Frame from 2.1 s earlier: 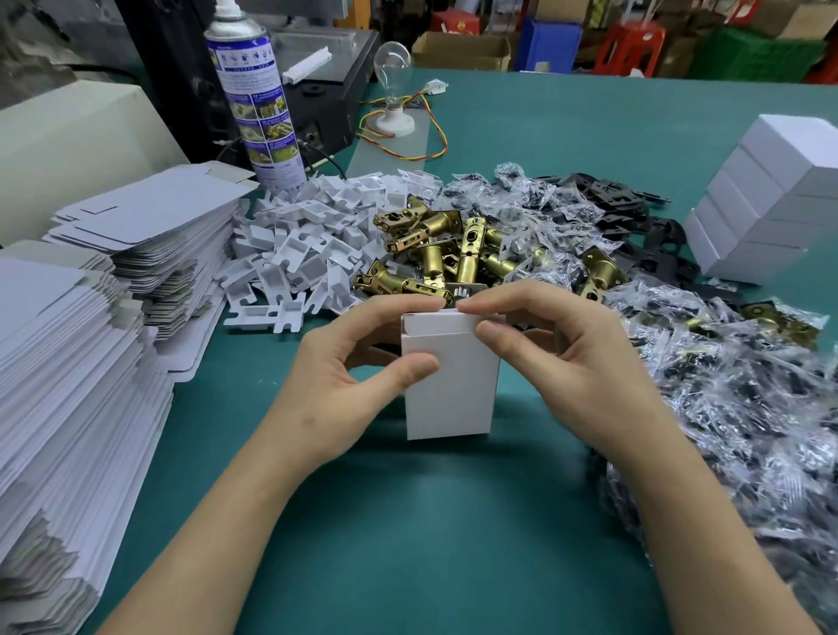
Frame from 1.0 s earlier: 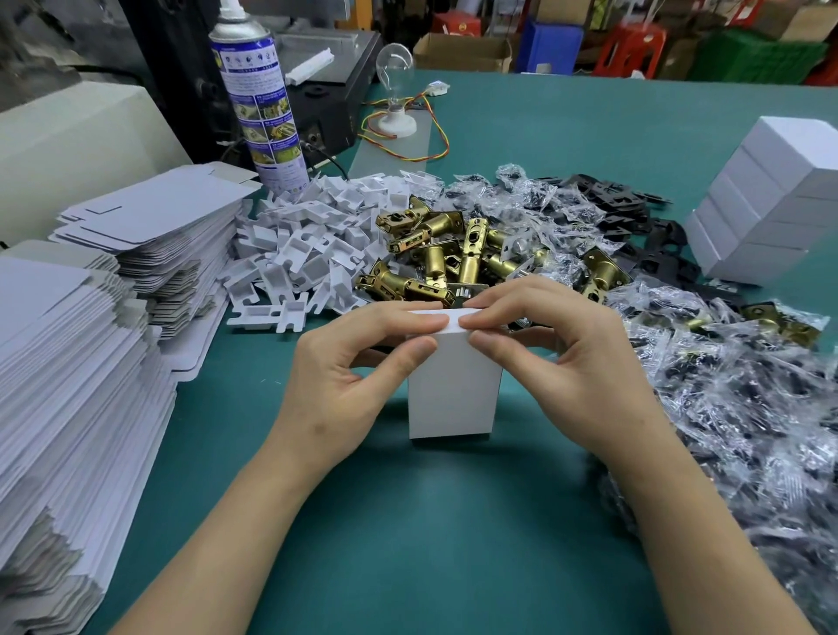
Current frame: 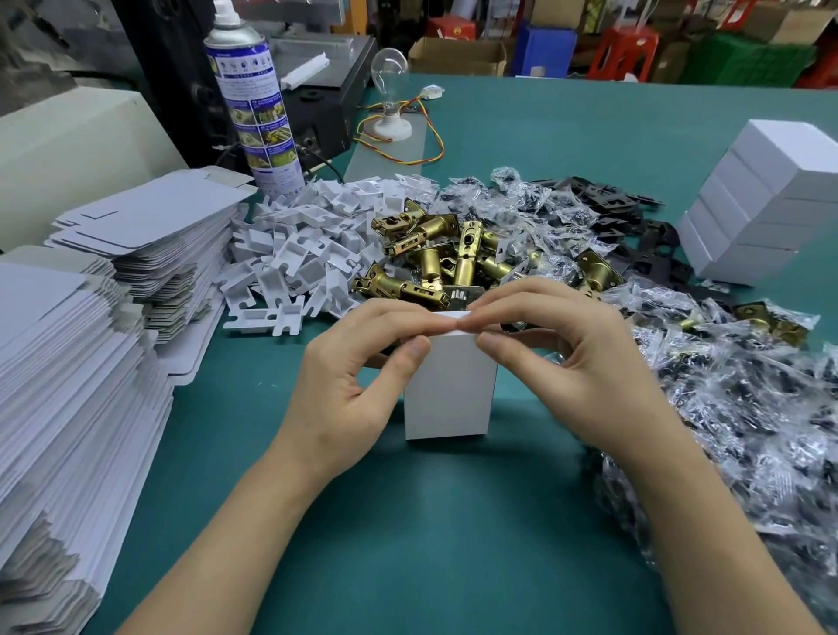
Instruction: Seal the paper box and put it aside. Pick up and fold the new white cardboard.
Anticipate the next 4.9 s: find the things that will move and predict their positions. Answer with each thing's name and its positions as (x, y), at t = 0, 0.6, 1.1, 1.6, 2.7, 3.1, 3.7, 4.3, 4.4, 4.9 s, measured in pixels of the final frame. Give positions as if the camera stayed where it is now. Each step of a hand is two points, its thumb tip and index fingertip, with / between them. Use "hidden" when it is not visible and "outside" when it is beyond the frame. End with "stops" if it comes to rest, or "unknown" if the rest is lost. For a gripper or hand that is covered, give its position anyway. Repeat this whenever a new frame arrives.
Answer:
white paper box: (449, 378) (449, 376) (428, 348) (496, 249) (820, 126) (814, 125) (823, 128) stops
left hand: (418, 334)/(448, 316) (434, 347)/(442, 295) (443, 356)/(419, 317) (392, 306)/(434, 305) (431, 309)/(468, 322) (431, 311)/(472, 326) (401, 306)/(435, 313) (348, 266)/(375, 326) (338, 251)/(350, 272) (232, 235)/(192, 182)
right hand: (484, 336)/(464, 327) (469, 337)/(462, 293) (386, 461)/(477, 321) (486, 288)/(549, 208) (793, 144)/outside (785, 152)/outside (559, 168)/(576, 183) (447, 336)/(454, 338) (455, 324)/(450, 347) (465, 327)/(450, 354)

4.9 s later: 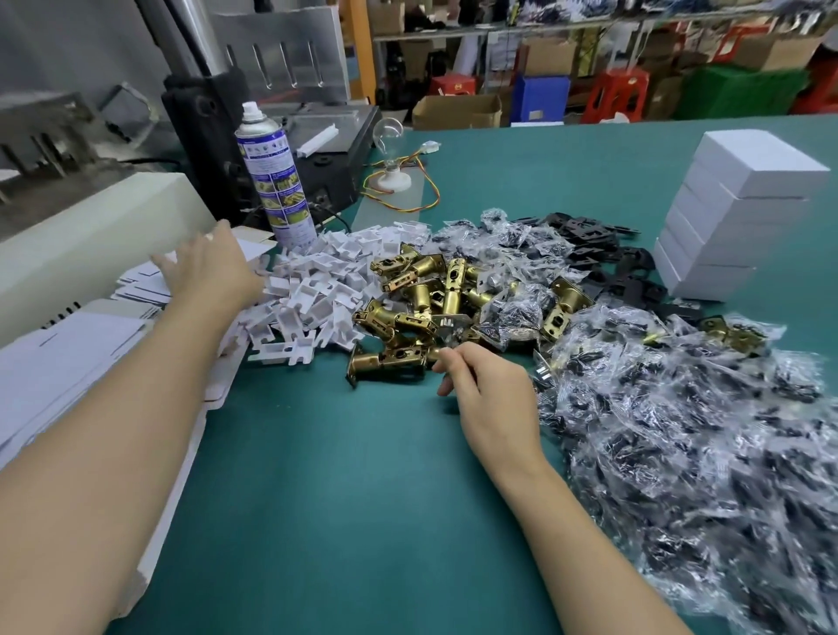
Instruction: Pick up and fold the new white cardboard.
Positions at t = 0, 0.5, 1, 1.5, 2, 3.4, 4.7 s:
white folding cardboard box: (164, 271) (243, 251) (391, 225) (434, 366) (419, 390) (441, 370) (420, 360)
left hand: (256, 283)/(225, 241) (244, 273)/(239, 260) (354, 247)/(377, 216) (437, 352)/(438, 301) (414, 379)/(419, 314) (400, 342)/(409, 328) (401, 347)/(411, 339)
right hand: (448, 349)/(437, 373) (436, 363)/(434, 345) (450, 329)/(458, 308) (435, 343)/(403, 345) (417, 372)/(391, 369) (456, 331)/(409, 343) (459, 339)/(447, 336)

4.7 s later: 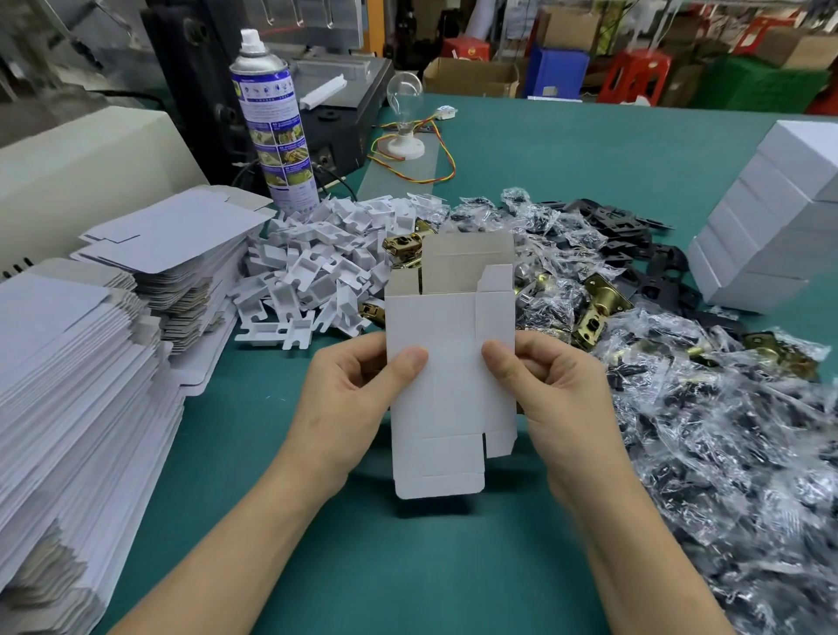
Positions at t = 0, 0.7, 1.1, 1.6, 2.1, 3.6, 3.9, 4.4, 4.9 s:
white folding cardboard box: (449, 367) (452, 378) (445, 386) (445, 431) (449, 456) (448, 472) (446, 465) (441, 464) (449, 467)
left hand: (421, 346)/(435, 338) (426, 347)/(387, 261) (421, 349)/(411, 280) (421, 344)/(429, 340) (429, 349)/(436, 373) (454, 381)/(451, 398) (450, 370)/(438, 336) (438, 353)/(436, 353) (438, 360)/(441, 340)
right hand: (493, 343)/(477, 337) (476, 343)/(501, 280) (484, 346)/(489, 295) (480, 356)/(473, 344) (479, 356)/(484, 379) (474, 375)/(451, 337) (488, 367)/(461, 326) (472, 352)/(443, 348) (475, 354)/(458, 349)

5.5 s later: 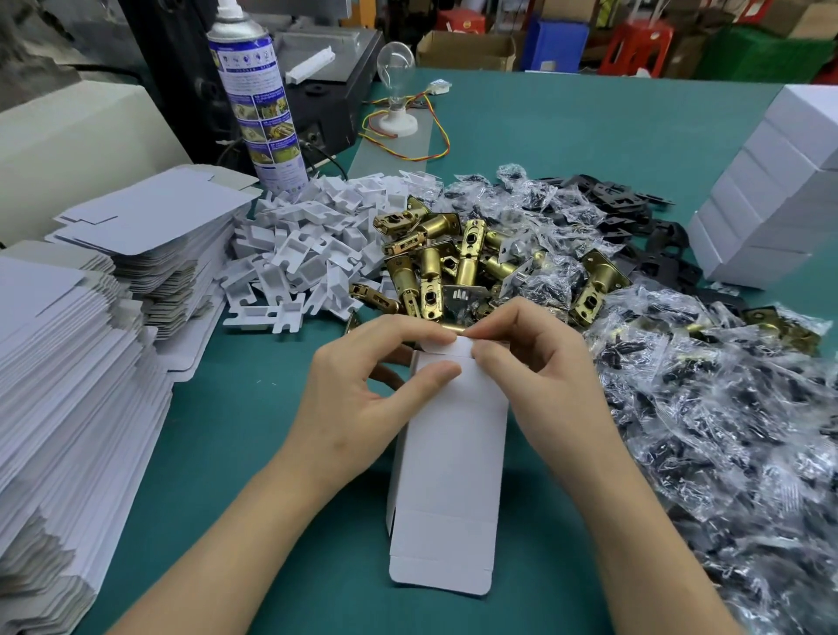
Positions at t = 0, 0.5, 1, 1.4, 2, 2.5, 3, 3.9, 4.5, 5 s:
white folding cardboard box: (449, 458) (437, 425) (478, 445) (457, 441) (462, 447) (458, 450) (456, 442) (481, 443) (416, 368) (433, 372)
left hand: (447, 356)/(450, 332) (416, 325)/(412, 308) (423, 336)/(442, 304) (419, 324)/(421, 322) (414, 333)/(412, 337) (416, 334)/(416, 338) (416, 329)/(429, 329) (419, 332)/(443, 325) (412, 353)/(428, 342) (350, 314)/(338, 284)
right hand: (479, 349)/(467, 347) (463, 316)/(446, 305) (456, 347)/(439, 303) (447, 353)/(436, 291) (449, 360)/(449, 316) (442, 362)/(438, 321) (445, 349)/(424, 300) (476, 332)/(467, 330) (446, 389)/(441, 323) (455, 417)/(435, 356)

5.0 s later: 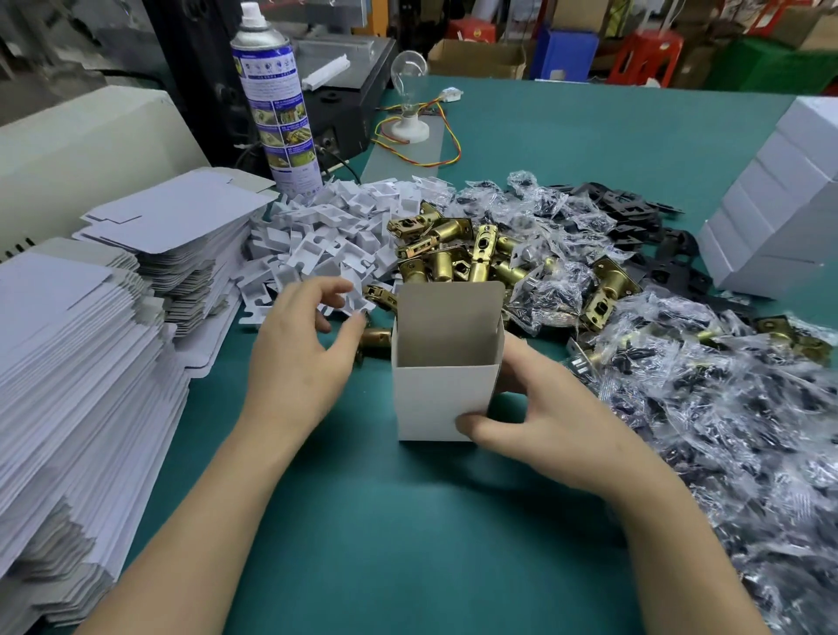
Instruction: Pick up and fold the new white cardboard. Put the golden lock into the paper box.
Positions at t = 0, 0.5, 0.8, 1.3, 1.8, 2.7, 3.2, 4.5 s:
golden lock latch: (377, 340) (377, 340) (369, 338) (312, 248) (436, 335) (497, 324) (457, 354) (416, 373)
left hand: (364, 315)/(352, 286) (386, 354)/(377, 337) (394, 339)/(383, 330) (294, 238)/(342, 243) (432, 318)/(433, 353) (468, 421)/(464, 374) (469, 407)/(468, 366) (456, 405)/(463, 382)
right hand: (467, 419)/(447, 357) (440, 416)/(449, 317) (463, 393)/(474, 290) (534, 313)/(529, 264) (543, 324)/(519, 270) (529, 297)/(542, 295) (457, 351)/(459, 345) (409, 400)/(423, 374)

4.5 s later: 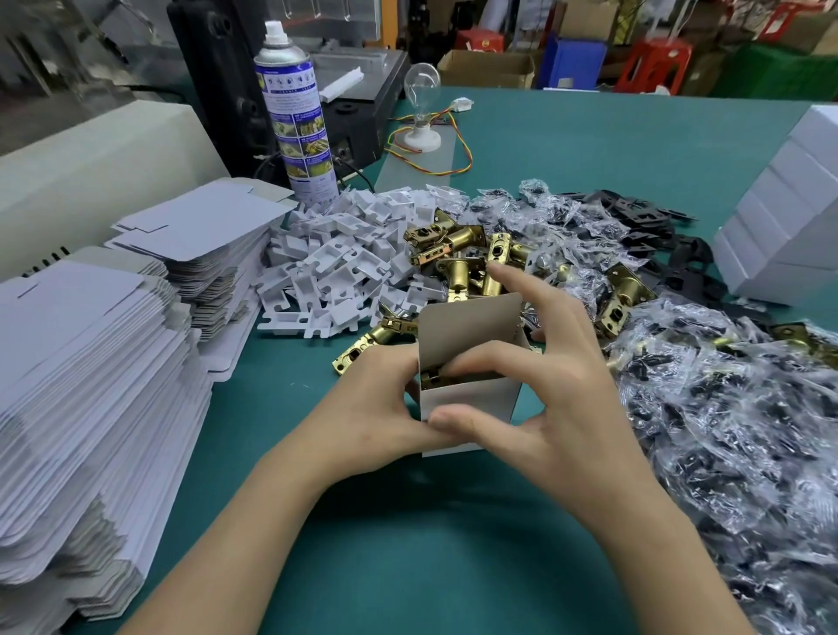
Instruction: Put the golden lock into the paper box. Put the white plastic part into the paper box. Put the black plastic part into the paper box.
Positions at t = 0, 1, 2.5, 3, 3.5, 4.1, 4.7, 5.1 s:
white plastic part: hidden hidden (331, 288) (428, 368) (488, 346) hidden hidden hidden
left hand: (475, 409)/(483, 386) (473, 415)/(473, 390) (341, 286)/(340, 281) (397, 346)/(407, 323) (463, 421)/(471, 305) (474, 435)/(483, 401) (484, 431)/(491, 398) (483, 435)/(489, 405)
right hand: (431, 404)/(444, 378) (430, 398)/(443, 371) (585, 303)/(562, 282) (455, 357)/(466, 314) (514, 322)/(505, 314) (496, 353)/(487, 348) (620, 198)/(593, 245) (606, 249)/(622, 246)

